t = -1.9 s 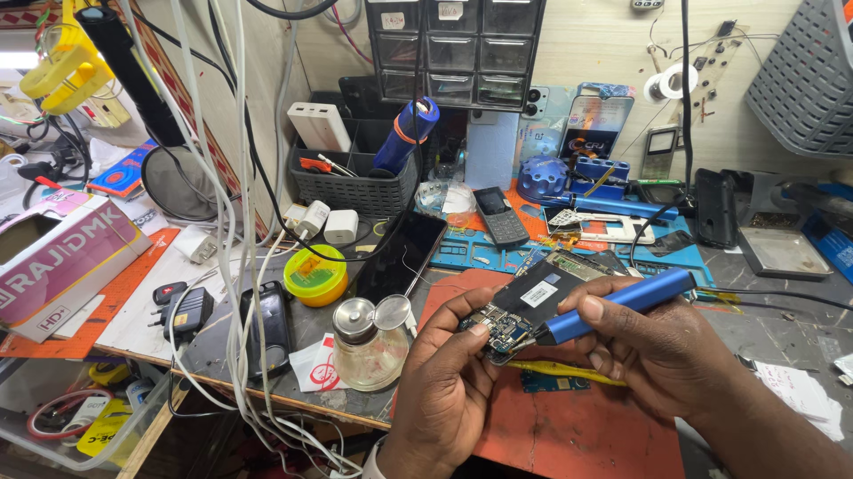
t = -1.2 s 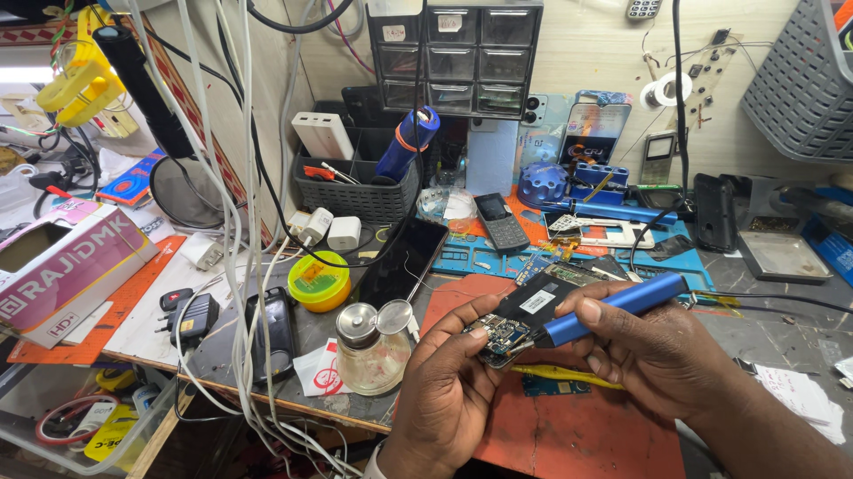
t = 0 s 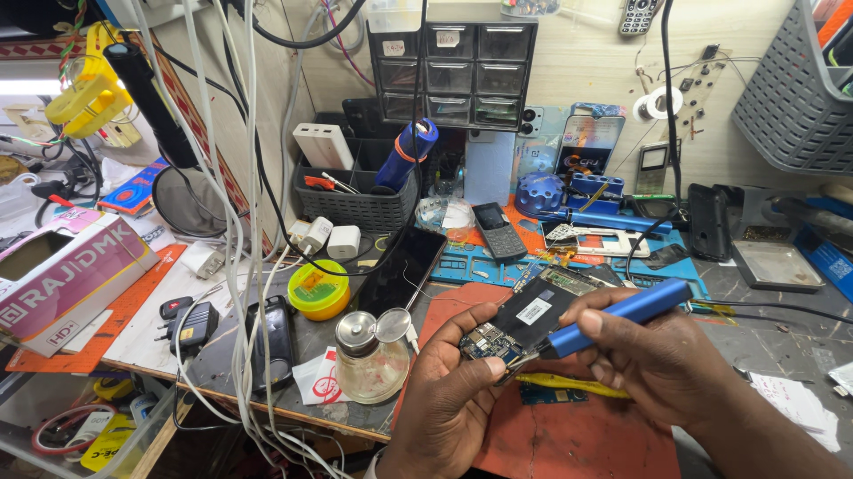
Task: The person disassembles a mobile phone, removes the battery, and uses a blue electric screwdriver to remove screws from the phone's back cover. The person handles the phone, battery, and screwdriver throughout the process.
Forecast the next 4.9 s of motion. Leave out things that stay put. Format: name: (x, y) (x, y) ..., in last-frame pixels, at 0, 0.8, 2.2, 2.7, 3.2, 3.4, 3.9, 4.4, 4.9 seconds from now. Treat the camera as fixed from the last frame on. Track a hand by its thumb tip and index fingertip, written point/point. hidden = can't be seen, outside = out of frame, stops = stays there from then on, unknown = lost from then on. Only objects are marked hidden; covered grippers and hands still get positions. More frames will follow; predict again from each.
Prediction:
opened smartphone with exposed circuit board: (525, 317) (531, 329) (568, 372) (570, 381) (567, 383) (564, 384) (562, 384) (560, 381) (566, 388)
blue electric screwdriver: (610, 319) (610, 278) hidden (545, 298) stops
left hand: (495, 363)/(496, 310) (495, 373)/(466, 299) (544, 365)/(549, 329) (533, 360)/(551, 346) (530, 357)/(542, 358) (526, 356)/(537, 358) (521, 356)/(536, 362) (511, 349)/(533, 352) (502, 345)/(520, 344)
right hand: (595, 318)/(575, 321) (611, 284)/(616, 271) (576, 348)/(556, 311) (568, 346)/(557, 326) (565, 352)/(548, 329) (560, 353)/(545, 338) (558, 352)/(545, 335) (557, 346)/(539, 335) (559, 353)/(539, 343)

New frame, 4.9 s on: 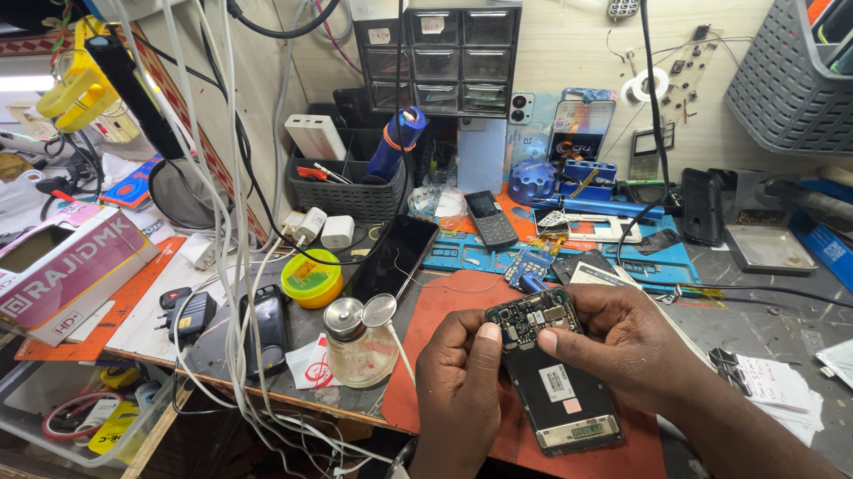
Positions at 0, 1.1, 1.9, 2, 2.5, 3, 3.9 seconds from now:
left hand: (490, 330)/(508, 329) (492, 328)/(506, 330) (497, 321)/(512, 316) (496, 319)/(511, 319) (498, 319)/(516, 326) (497, 319)/(517, 323) (497, 331)/(502, 345)
right hand: (546, 338)/(528, 328) (550, 350)/(527, 335) (541, 355)/(524, 340) (542, 356)/(525, 339) (542, 361)/(532, 343) (548, 352)/(536, 344) (550, 354)/(547, 352)

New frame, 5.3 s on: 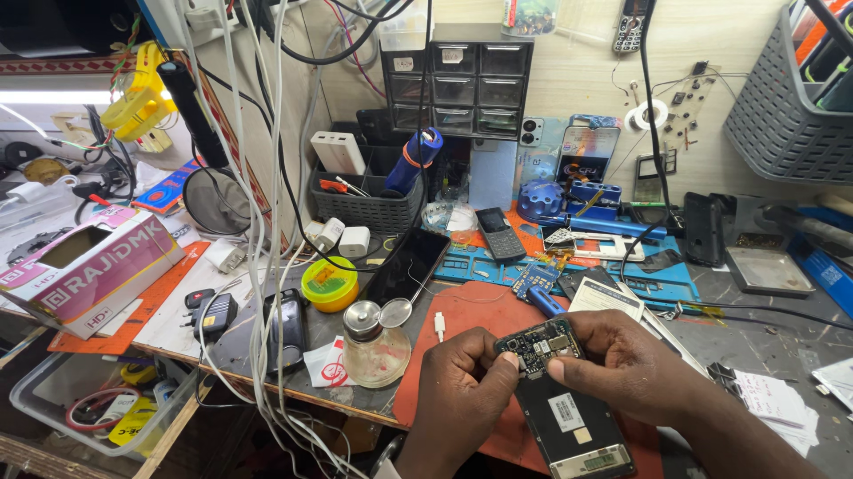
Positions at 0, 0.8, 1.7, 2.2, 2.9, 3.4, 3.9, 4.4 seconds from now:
opened smartphone with exposed circuit board: (562, 399) (561, 391) (544, 379) (525, 379) (498, 362) (507, 372) (491, 357) (469, 323)
small blue charging circuit board: hidden hidden hidden hidden (562, 381) (562, 381) (551, 363) (539, 344)
yellow-handled brush: hidden hidden (591, 371) (591, 371) (591, 371) (567, 333) (544, 328) (577, 371)
left hand: (512, 358)/(505, 378) (514, 358)/(515, 369) (506, 349)/(511, 354) (499, 339)/(512, 320) (458, 320)/(486, 305) (476, 342)/(496, 316) (465, 342)/(473, 306) (467, 349)/(430, 293)
right hand: (553, 369)/(535, 355) (558, 355)/(535, 348) (554, 328)/(533, 334) (642, 243)/(592, 268) (567, 344)/(570, 317) (560, 346)/(548, 328) (564, 394)/(557, 372) (559, 352)/(561, 342)

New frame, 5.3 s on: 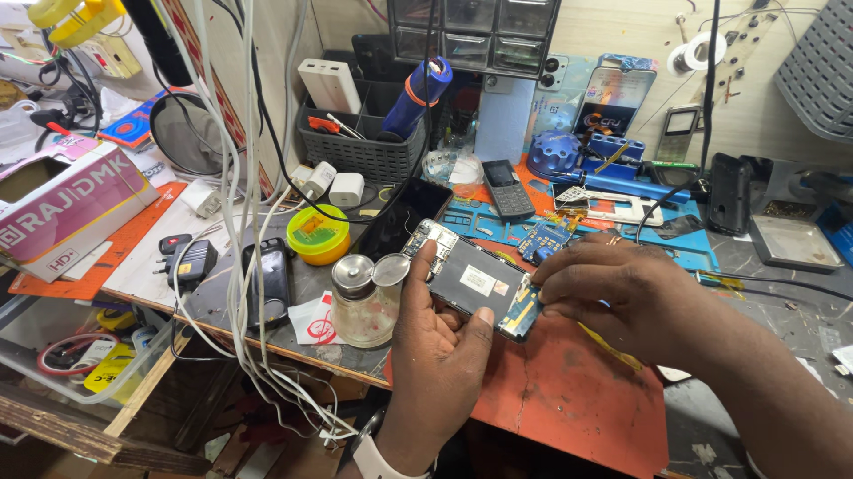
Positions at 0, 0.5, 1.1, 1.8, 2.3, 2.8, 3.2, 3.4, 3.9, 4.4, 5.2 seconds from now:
small blue charging circuit board: (524, 309) (535, 281) (524, 290) (527, 289) (527, 291) (530, 293) (536, 294) (527, 301) (515, 320) (514, 320) (494, 323)
left hand: (486, 316)/(433, 242) (481, 311)/(421, 239) (492, 318)/(425, 238) (495, 321)/(428, 239) (498, 322)/(429, 242) (504, 324)/(431, 239) (525, 332)/(467, 242) (520, 332)/(507, 268) (498, 339)/(505, 283) (495, 335)/(504, 286) (487, 317)/(490, 289)
right hand: (553, 319)/(544, 301) (547, 290)/(546, 274) (522, 295)/(542, 301) (530, 289)/(550, 300) (527, 290)/(545, 297) (523, 296)/(551, 298) (532, 303)/(520, 287) (528, 318)/(510, 295) (540, 346)/(521, 302) (537, 347)/(528, 310) (518, 349)/(521, 295)

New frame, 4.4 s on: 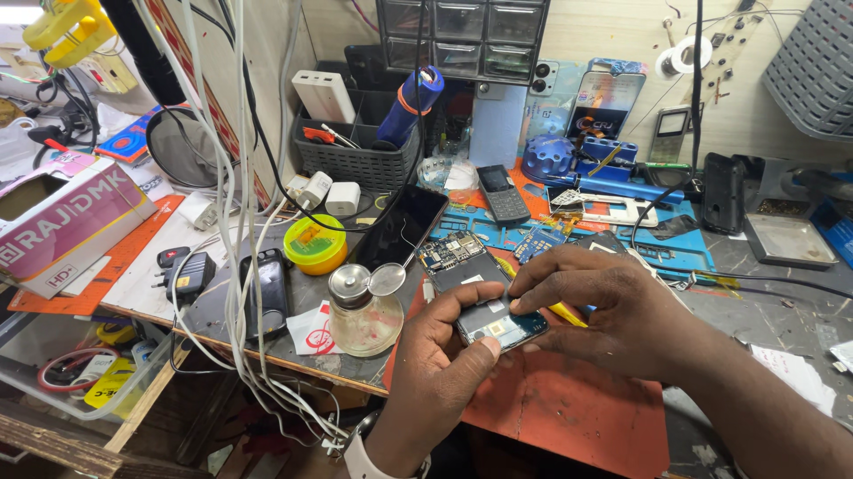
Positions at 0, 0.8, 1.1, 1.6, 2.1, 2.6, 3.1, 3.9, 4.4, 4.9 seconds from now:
opened smartphone with exposed circuit board: (481, 290) (466, 285) (468, 281) (468, 286) (468, 289) (473, 286) (493, 291) (524, 352) (520, 357) (526, 349)
small blue charging circuit board: (510, 327) (491, 331) (494, 335) (494, 332) (495, 331) (496, 334) (510, 350) (532, 416) (533, 421) (544, 408)
left hand: (492, 343)/(500, 293) (484, 325)/(486, 296) (490, 333)/(491, 303) (485, 325)/(486, 297) (485, 323)/(486, 293) (488, 327)/(490, 296) (509, 343)/(472, 253) (491, 309)/(499, 307) (488, 315)/(471, 262) (498, 325)/(475, 262)
right hand: (534, 353)/(524, 317) (515, 356)/(517, 302) (524, 325)/(504, 284) (517, 362)/(497, 311) (527, 356)/(503, 320) (531, 363)/(505, 298) (527, 337)/(506, 240) (546, 296)/(541, 302) (634, 227)/(635, 214) (606, 280)/(618, 219)

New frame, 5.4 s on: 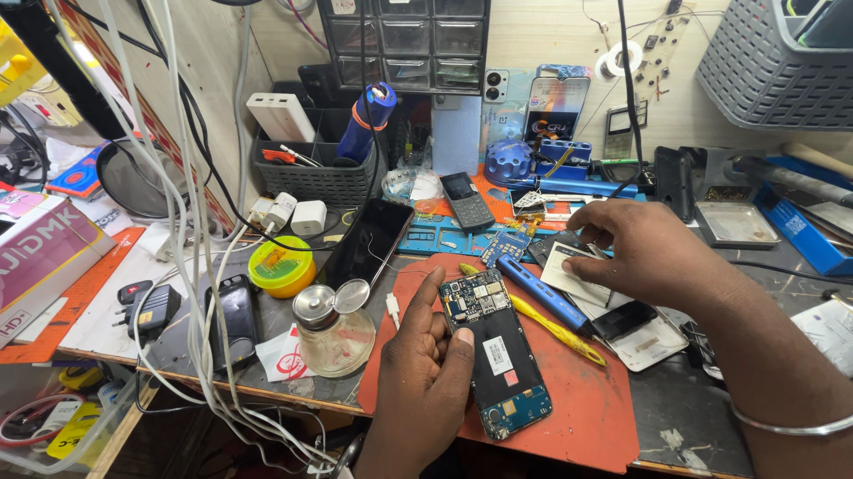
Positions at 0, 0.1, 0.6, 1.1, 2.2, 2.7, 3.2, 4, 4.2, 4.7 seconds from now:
opened smartphone with exposed circuit board: (496, 354) (496, 354) (492, 353) (493, 352) (491, 352) (486, 365) (485, 370) (481, 371) stops
small blue charging circuit board: (516, 412) (515, 413) (513, 412) (515, 410) (511, 409) (497, 428) (495, 433) (488, 435) stops
flat phone battery with white label: (577, 273) (577, 273) hidden hidden (643, 254) stops
black plastic phone inner frame: (598, 293) (598, 293) (598, 293) (592, 280) (530, 325) (534, 320) hidden hidden hidden hidden
left hand: (465, 334)/(441, 271) (464, 333)/(440, 271) (461, 333)/(437, 273) (465, 332)/(439, 271) (462, 332)/(438, 271) (456, 332)/(443, 276) (454, 333)/(443, 281) stops
right hand: (564, 271)/(579, 232) (558, 284)/(573, 232) (566, 274)/(588, 209) (597, 261)/(615, 250) (510, 301)/(534, 288) (522, 307)/(505, 269) (511, 316)/(481, 283) (510, 332)/(481, 288) stops

